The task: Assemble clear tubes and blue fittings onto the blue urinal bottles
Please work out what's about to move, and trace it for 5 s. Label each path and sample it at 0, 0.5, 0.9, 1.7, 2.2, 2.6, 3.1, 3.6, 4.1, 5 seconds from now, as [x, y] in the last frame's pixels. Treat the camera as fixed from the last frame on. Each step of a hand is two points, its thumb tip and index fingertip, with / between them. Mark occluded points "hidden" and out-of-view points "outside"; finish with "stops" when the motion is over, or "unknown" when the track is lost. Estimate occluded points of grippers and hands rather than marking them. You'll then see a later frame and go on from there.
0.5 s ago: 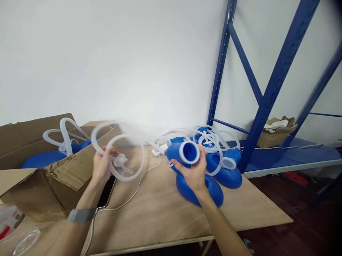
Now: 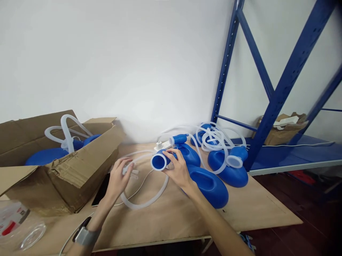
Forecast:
blue funnel fitting: [162, 160] [156, 163] [155, 168] [158, 160] stops
clear corrugated tube: [140, 206] [107, 182] stops
white plastic ring: [158, 162] [149, 170] [132, 176] hidden hidden hidden hidden hidden hidden hidden
left hand: [134, 165]/[133, 162] [154, 173]/[153, 177] [138, 176]/[134, 187] [158, 176]/[160, 174] [183, 180]/[174, 179] [184, 182]/[173, 183] [182, 183]/[177, 184] [182, 175]/[176, 181] [182, 178]/[176, 181] [176, 185]/[176, 182]
right hand: [160, 164]/[160, 152] [156, 170]/[149, 160] [158, 170]/[150, 162] [181, 169]/[184, 156] [181, 186]/[188, 174] [180, 189]/[184, 177] [181, 189]/[180, 177] [177, 185]/[174, 175] [176, 184]/[175, 178] [176, 184]/[175, 179]

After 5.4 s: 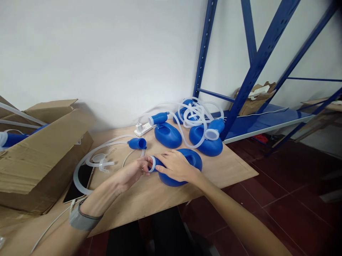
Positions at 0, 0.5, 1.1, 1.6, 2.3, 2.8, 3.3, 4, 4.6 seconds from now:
blue urinal bottle: [180, 167] [180, 167] [179, 167] [179, 166] [178, 167] [177, 166] [176, 166] [179, 155] [178, 156]
left hand: [148, 170]/[152, 165] [154, 170]/[152, 170] [154, 170]/[149, 174] [153, 171]/[150, 176] [146, 176]/[154, 178] [152, 182]/[153, 184] [146, 179]/[147, 172] [101, 175]/[105, 160] [103, 176]/[109, 158]
right hand: [155, 165]/[153, 160] [155, 168]/[154, 159] [154, 173]/[154, 160] [153, 175]/[155, 160] [153, 179]/[154, 161] [149, 184]/[153, 169] [146, 193]/[151, 173] [146, 165]/[140, 158] [113, 181]/[110, 173]

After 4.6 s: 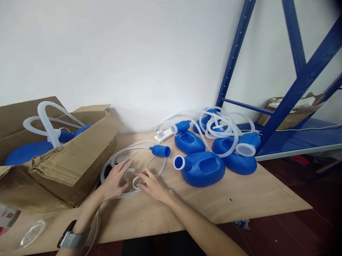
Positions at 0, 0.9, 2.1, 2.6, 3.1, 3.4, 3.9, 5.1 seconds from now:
blue funnel fitting: [160, 151] [156, 162] [155, 158] [152, 158] [148, 161] [150, 158] [152, 157] [151, 155]
white plastic ring: [138, 183] [161, 163] [158, 162] [156, 161] [151, 168] [153, 162] [153, 163] [149, 158]
translucent round cap: [123, 160] [123, 160] [123, 160] [128, 160] [134, 161] [130, 150] [152, 163] [149, 158]
left hand: [127, 179]/[134, 161] [154, 164]/[159, 154] [150, 161]/[150, 149] unknown
right hand: [137, 186]/[134, 177] [166, 159]/[160, 155] [151, 165]/[159, 149] [149, 166]/[156, 151] [145, 175]/[149, 153] [147, 168]/[152, 152] [150, 168]/[154, 150] [155, 158]/[160, 147]

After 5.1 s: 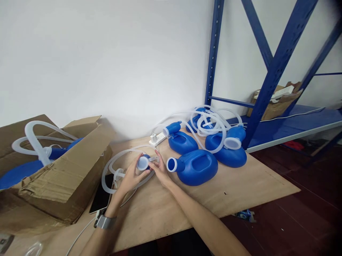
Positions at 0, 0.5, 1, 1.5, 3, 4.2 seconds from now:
white plastic ring: [143, 164] [144, 165] [144, 166] [142, 167] [141, 164] [135, 164]
translucent round cap: [143, 164] [144, 165] [144, 166] [142, 167] [141, 165] [134, 164]
left hand: [148, 168]/[143, 152] [147, 171]/[147, 156] [140, 160]/[142, 152] [139, 159]/[144, 156] [149, 170]/[141, 155] [144, 169]/[141, 157]
right hand: [149, 163]/[153, 151] [149, 162]/[149, 155] [148, 163]/[147, 156] [147, 166]/[145, 157] [145, 174]/[149, 168] [142, 177]/[144, 167]

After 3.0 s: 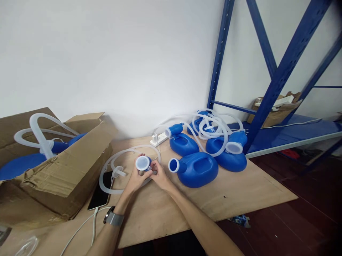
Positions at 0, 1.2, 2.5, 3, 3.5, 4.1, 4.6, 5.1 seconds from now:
blue funnel fitting: [145, 164] [144, 162] [143, 163] [151, 158] [147, 162] [143, 160] [160, 156] [160, 156]
clear corrugated tube: [102, 178] [102, 178] [102, 178] [103, 180] [106, 176] [110, 172] [110, 170] [118, 170]
blue urinal bottle: [198, 170] [198, 170] [198, 170] [198, 170] [198, 170] [198, 170] [198, 169] [190, 171]
white plastic ring: [143, 164] [137, 163] [135, 163] [148, 158] [146, 170] hidden hidden hidden
translucent round cap: [143, 164] [137, 163] [135, 163] [148, 158] [146, 171] hidden hidden hidden
left hand: [150, 169]/[142, 154] [146, 168]/[143, 157] [144, 167]/[143, 157] [129, 162]/[126, 158] unknown
right hand: [146, 173]/[150, 167] [143, 176]/[146, 166] [143, 175]/[142, 165] [152, 164]/[154, 156] [146, 177]/[151, 157] [147, 181]/[145, 168] [189, 183]/[181, 168] [182, 175]/[181, 156]

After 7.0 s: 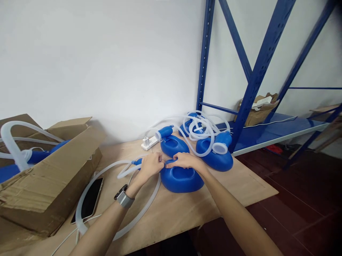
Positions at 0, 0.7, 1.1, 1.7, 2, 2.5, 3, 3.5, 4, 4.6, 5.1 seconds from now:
blue funnel fitting: [139, 163] [139, 163] [139, 163] [137, 139] [176, 163] [194, 192] [188, 196] [178, 195] [193, 194] [195, 192] [188, 194]
clear corrugated tube: [79, 206] [79, 208] [88, 198] [139, 153] [145, 184] [140, 153] [122, 174] [122, 168] [119, 175] [111, 170] [112, 179]
blue urinal bottle: [182, 176] [183, 179] [194, 183] [195, 180] [195, 179] [194, 176] [202, 188] [199, 192] [199, 194] [202, 195] [202, 197]
translucent round cap: hidden hidden hidden [152, 134] [192, 155] [210, 193] [192, 214] [171, 212] [182, 211] [195, 210] [187, 213]
left hand: [162, 160]/[159, 164] [122, 164]/[123, 166] [127, 173]/[130, 159] [127, 149]/[127, 143] [158, 184]/[156, 159] [168, 188]/[176, 178] [169, 170]/[173, 169] [178, 164]/[179, 164] [184, 161]/[195, 155] [197, 215]/[195, 179] [189, 221]/[187, 179]
right hand: [164, 167]/[175, 166] [167, 164]/[175, 163] [180, 175]/[184, 167] [182, 168]/[187, 162] [181, 164]/[185, 158] [194, 152]/[185, 161] [189, 177]/[184, 164] [188, 184]/[182, 173] [188, 186]/[183, 163] [192, 181]/[185, 162] [189, 182]/[183, 167]

